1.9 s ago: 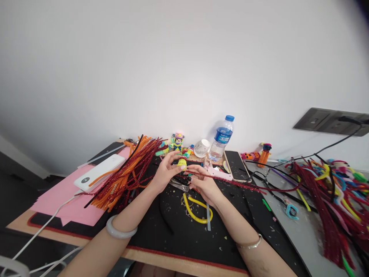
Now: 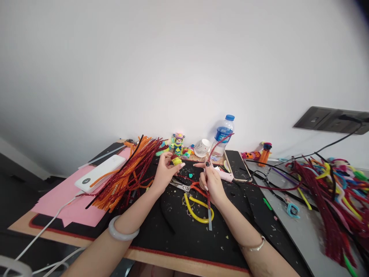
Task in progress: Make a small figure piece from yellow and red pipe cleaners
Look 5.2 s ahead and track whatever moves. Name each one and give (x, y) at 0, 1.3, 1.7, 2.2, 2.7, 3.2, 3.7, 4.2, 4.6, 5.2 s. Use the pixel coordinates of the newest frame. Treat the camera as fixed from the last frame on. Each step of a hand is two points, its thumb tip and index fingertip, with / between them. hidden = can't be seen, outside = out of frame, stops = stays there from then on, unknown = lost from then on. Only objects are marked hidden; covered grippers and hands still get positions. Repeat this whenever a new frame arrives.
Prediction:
yellow and red pipe cleaner figure piece: (176, 162) (187, 167) (188, 170) (182, 167) (186, 167) (188, 172) stops
red glitter pipe cleaner: (214, 148) (170, 203) (184, 206) (214, 216) (214, 219) stops
left hand: (183, 164)/(173, 157) (190, 172)/(183, 159) (191, 174)/(186, 160) (187, 170)/(182, 162) (188, 172)/(185, 163) (190, 176)/(188, 166) (190, 178)/(189, 167) stops
right hand: (206, 165)/(197, 166) (197, 171)/(195, 166) (202, 167)/(203, 169) (195, 170)/(194, 175) (193, 172)/(194, 180) (195, 170)/(198, 173) (192, 172)/(196, 173) stops

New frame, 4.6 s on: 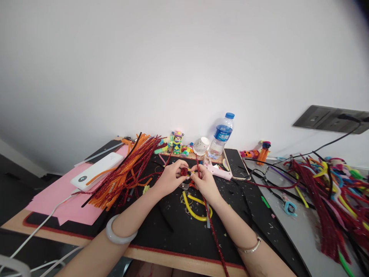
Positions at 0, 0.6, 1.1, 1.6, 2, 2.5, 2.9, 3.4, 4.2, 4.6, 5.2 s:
yellow and red pipe cleaner figure piece: (186, 172) (187, 172) (186, 172) (185, 169) (178, 158) (177, 155) (180, 156) (188, 162) (184, 162) stops
red glitter pipe cleaner: (210, 219) (212, 219) (212, 219) (213, 219) (213, 218) (219, 217) stops
pink hot glue gun: (219, 172) (219, 172) (219, 172) (219, 172) (219, 172) (210, 168) (211, 166) (207, 160) (208, 163) (205, 170) (204, 170)
left hand: (189, 177)/(189, 169) (188, 177)/(187, 167) (187, 177)/(188, 169) (186, 173)/(185, 164) (180, 161)/(175, 154) (178, 160)/(173, 153) (180, 161)/(176, 155) (186, 167)/(183, 160) (184, 166)/(180, 160) stops
right hand: (190, 173)/(192, 172) (192, 172)/(192, 172) (190, 174)/(191, 173) (193, 172)/(192, 169) (198, 170)/(195, 163) (214, 173)/(213, 163) (218, 172)/(217, 162) (216, 160)/(213, 159) (204, 166)/(203, 161) (200, 175)/(206, 177) (200, 175)/(204, 177)

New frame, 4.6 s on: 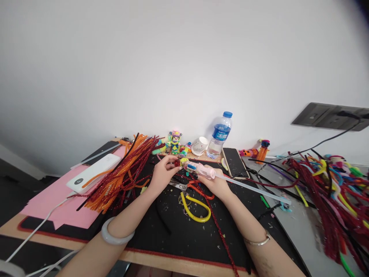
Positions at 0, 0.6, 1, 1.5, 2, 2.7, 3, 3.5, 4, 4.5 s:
yellow and red pipe cleaner figure piece: (182, 162) (182, 163) (182, 162) (181, 161) (175, 158) (176, 157) (180, 157) (186, 163) stops
red glitter pipe cleaner: (214, 218) (214, 218) (214, 218) (214, 218) (214, 218) (219, 228) (213, 222) (220, 220) stops
pink hot glue gun: (202, 170) (202, 170) (201, 170) (202, 170) (207, 165) (215, 168) stops
left hand: (181, 167)/(178, 161) (180, 168)/(178, 161) (180, 168)/(178, 160) (180, 167)/(177, 160) (176, 163)/(171, 156) (176, 162)/(171, 155) (179, 163)/(174, 157) (185, 171)/(180, 164) (185, 172)/(181, 166) (184, 172)/(183, 167)
right hand: (198, 176)/(204, 177) (198, 176)/(202, 177) (197, 175)/(203, 178) (197, 176)/(202, 177) (214, 170)/(210, 160) (195, 182)/(197, 185) (195, 172)/(196, 175) (194, 171)/(196, 178) (193, 172)/(195, 179) (191, 173)/(194, 181)

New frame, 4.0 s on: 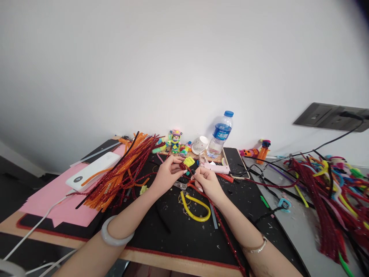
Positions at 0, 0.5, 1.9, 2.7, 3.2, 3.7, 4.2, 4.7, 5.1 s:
left hand: (185, 171)/(181, 165) (184, 172)/(184, 166) (186, 168)/(185, 165) (185, 165)/(184, 162) (182, 164)/(183, 160) (182, 164)/(184, 162) (181, 163)/(184, 162) (181, 165)/(183, 162) (182, 168)/(185, 164)

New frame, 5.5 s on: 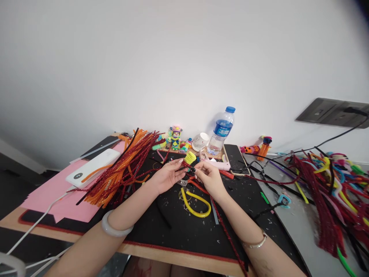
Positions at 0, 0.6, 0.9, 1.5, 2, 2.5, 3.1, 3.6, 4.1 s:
red glitter pipe cleaner: (221, 218) (221, 219) (222, 218) (222, 218) (222, 218) (222, 218) (222, 218) (222, 218) (203, 215)
right hand: (194, 170)/(195, 172) (194, 170)/(195, 171) (194, 170)/(194, 170) (195, 169)/(195, 171) (197, 169)/(196, 171) (197, 169)/(197, 171) (197, 170)/(197, 171) (193, 173)/(195, 170) (195, 174)/(186, 170)

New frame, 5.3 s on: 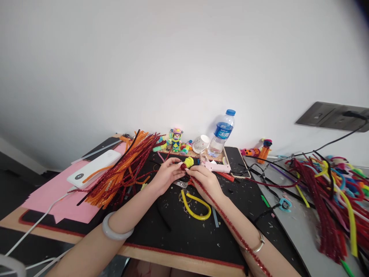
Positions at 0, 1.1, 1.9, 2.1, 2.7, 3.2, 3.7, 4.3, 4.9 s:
red glitter pipe cleaner: (225, 218) (218, 220) (218, 220) (216, 219) (219, 218) (235, 213) (245, 194) (221, 212) (248, 211)

